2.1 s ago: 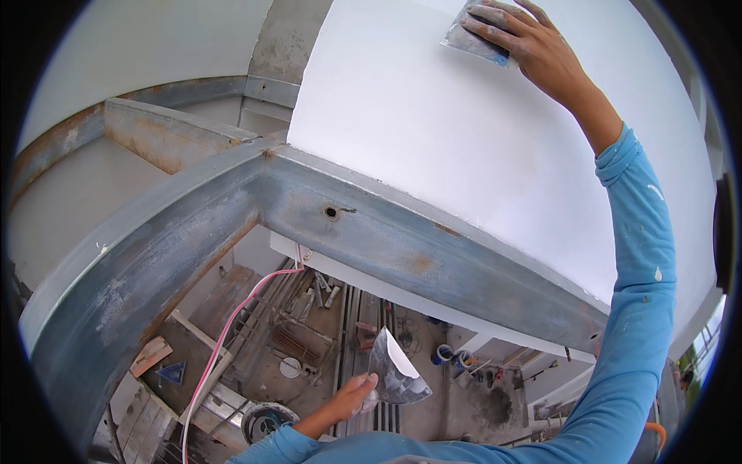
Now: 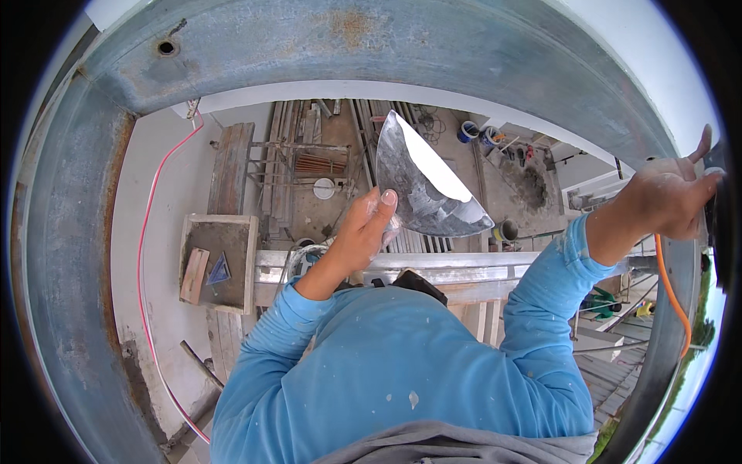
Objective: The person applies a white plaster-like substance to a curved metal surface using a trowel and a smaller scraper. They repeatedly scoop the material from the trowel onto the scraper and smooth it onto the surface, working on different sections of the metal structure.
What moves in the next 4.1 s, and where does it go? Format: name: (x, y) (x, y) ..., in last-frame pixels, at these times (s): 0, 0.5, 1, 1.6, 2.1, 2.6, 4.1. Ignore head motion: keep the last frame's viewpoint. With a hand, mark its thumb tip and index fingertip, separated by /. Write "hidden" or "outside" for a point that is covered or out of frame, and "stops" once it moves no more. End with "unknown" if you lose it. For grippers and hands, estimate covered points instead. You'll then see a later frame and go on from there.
wide half-round putty knife: (422, 188) (424, 204) (399, 193) (35, 202) (51, 169) (286, 145) (398, 134)
small rectangular metal scraper: (711, 191) (468, 212) (540, 169) hidden hidden hidden hidden
left hand: (391, 193)/(403, 198) (398, 214)/(422, 180) (386, 223)/(384, 195) (74, 237)/(51, 231) (86, 237)/(48, 241) (264, 222)/(215, 182) (359, 190)/(340, 155)

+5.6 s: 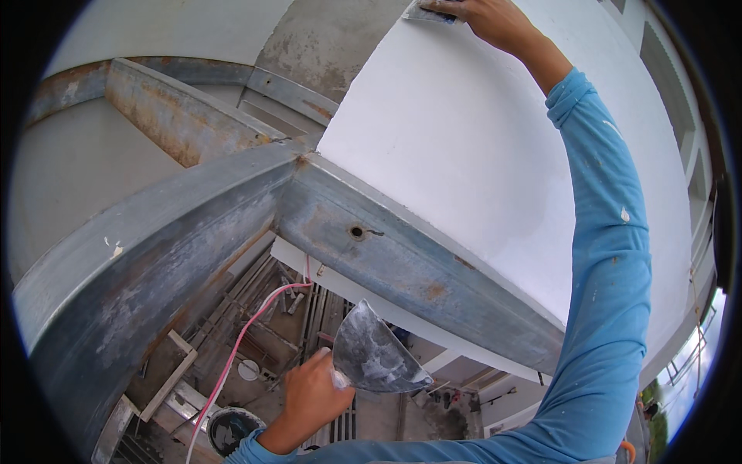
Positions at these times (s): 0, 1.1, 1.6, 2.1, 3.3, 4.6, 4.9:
wide half-round putty knife: (373, 354) (393, 351) (405, 352) (420, 360) (350, 366) (361, 375) (352, 368)
small rectangular metal scraper: (431, 12) hidden (493, 62) (560, 120) (413, 35) (437, 21) (424, 19)
left hand: (351, 383)/(343, 360) (374, 377)/(368, 355) (388, 375)/(381, 360) (404, 380)/(400, 366) (341, 397)/(328, 382) (348, 402)/(335, 387) (340, 399)/(328, 385)
right hand: (468, 8)/(428, 3) outside (535, 55)/(495, 47) (585, 134)/(557, 114) (451, 25)/(418, 26) (477, 18)/(432, 6) (466, 18)/(422, 7)

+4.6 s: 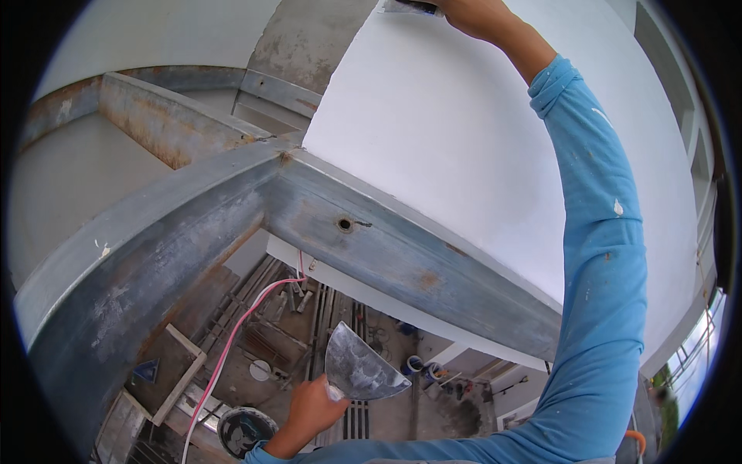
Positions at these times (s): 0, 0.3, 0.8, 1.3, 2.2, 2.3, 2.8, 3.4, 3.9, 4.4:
wide half-round putty knife: (359, 368) (351, 361) (368, 363) (389, 364) (366, 370) (367, 376) (372, 371) (384, 374) stops
small rectangular metal scraper: (409, 7) (398, 7) (457, 36) (510, 72) (433, 28) (395, 16) (467, 70) (594, 173) (428, 0) (471, 42)
left hand: (348, 396)/(334, 382) (339, 393)/(327, 379) (357, 391)/(345, 379) (378, 391)/(366, 380) (355, 401)/(342, 387) (356, 404)/(343, 393) (361, 399)/(349, 387) (374, 402)/(363, 389) (373, 405)/(358, 392) (370, 400)/(356, 390)
right hand: (451, 1)/outside (439, 2)/outside (445, 3)/(408, 0) (542, 73)/(506, 60) (471, 27)/(435, 13) (426, 11)/(394, 4) (495, 63)/(462, 57) (599, 185)/(582, 163) outside (507, 37)/(470, 28)

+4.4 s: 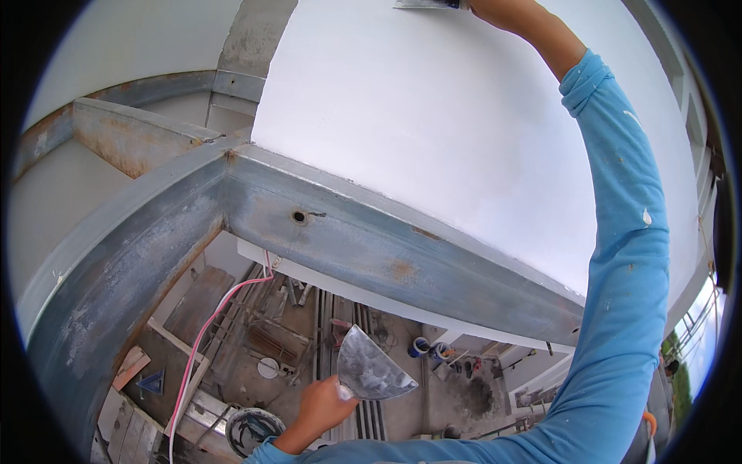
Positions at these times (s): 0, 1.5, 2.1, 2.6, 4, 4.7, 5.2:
wide half-round putty knife: (370, 368) (472, 437) (485, 456) (473, 461) (481, 438) (537, 425) (472, 398)
small rectangular metal scraper: (429, 3) hidden outside (634, 457) hidden (560, 432) (492, 407)
left hand: (361, 398)/(347, 388) (456, 450)/(455, 437) (470, 462)/(471, 452) outside/(461, 460) (463, 451)/(471, 441) (531, 412)/(529, 424) (458, 396)/(461, 400)
right hand: outside outside/(431, 459) outside outside/(641, 454) unknown

